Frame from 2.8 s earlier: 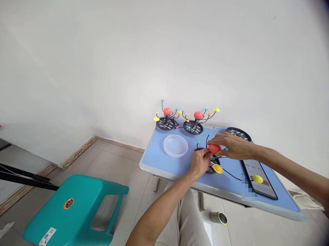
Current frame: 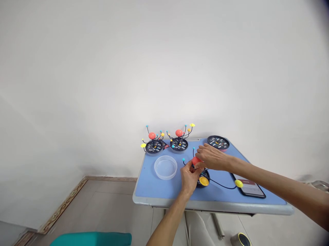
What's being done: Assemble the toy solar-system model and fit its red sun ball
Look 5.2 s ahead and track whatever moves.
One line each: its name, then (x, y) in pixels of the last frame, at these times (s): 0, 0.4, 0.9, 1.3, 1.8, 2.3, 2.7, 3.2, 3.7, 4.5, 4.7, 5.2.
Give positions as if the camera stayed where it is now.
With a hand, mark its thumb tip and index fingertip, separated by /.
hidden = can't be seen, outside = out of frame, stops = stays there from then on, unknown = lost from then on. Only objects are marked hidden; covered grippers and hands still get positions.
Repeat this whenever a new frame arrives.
toy solar-system model with planet arms: (202, 177) (201, 177) (197, 175) (197, 175) (198, 175) (197, 175) (190, 172) (170, 171) (171, 175) (158, 167) stops
red sun ball: (196, 161) (196, 161) (198, 162) (198, 162) (200, 163) (200, 162) (190, 159) (168, 158) (170, 161) (156, 154) (156, 153) (159, 154)
left hand: (203, 167)/(201, 165) (204, 167)/(199, 161) (185, 179)/(185, 177) (179, 174)/(182, 176) (182, 175)/(186, 174) (182, 174)/(185, 173) (176, 172)/(179, 172) (158, 172)/(161, 171) (159, 178)/(162, 178) (147, 169)/(151, 169) (147, 169)/(151, 169) (149, 170)/(153, 171)
right hand: (195, 162)/(202, 162) (194, 163)/(203, 162) (221, 157)/(220, 157) (211, 194)/(213, 207) (212, 183)/(211, 189) (210, 186)/(210, 190) (201, 181)/(203, 183) (179, 176)/(181, 178) (181, 181)/(183, 183) (167, 171)/(168, 173) (167, 170)/(169, 172) (169, 171)/(171, 175)

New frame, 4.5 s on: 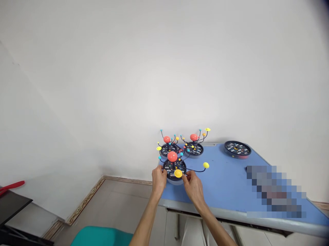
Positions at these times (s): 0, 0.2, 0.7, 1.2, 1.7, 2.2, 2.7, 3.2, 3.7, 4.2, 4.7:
toy solar-system model with planet arms: (175, 169) (175, 168) (177, 169) (178, 174) (179, 176) (179, 178) (179, 178) (178, 177) (177, 178) (179, 181) (179, 183)
red sun ball: (172, 156) (172, 155) (175, 156) (176, 160) (177, 162) (177, 165) (177, 165) (176, 165) (176, 165) (176, 169) (175, 171)
round black model base without arms: (238, 148) (238, 148) (238, 148) (238, 148) (238, 148) (238, 148) (238, 148) (238, 148) (238, 148) (236, 148) (221, 157)
left hand: (163, 170)/(167, 170) (164, 170)/(167, 171) (165, 172)/(169, 173) (167, 176)/(169, 175) (166, 177)/(169, 176) (168, 176)/(169, 177) (168, 175)/(169, 175) (167, 175)/(168, 170) (172, 174)/(167, 174) (174, 181)/(172, 182) (172, 185)/(173, 185)

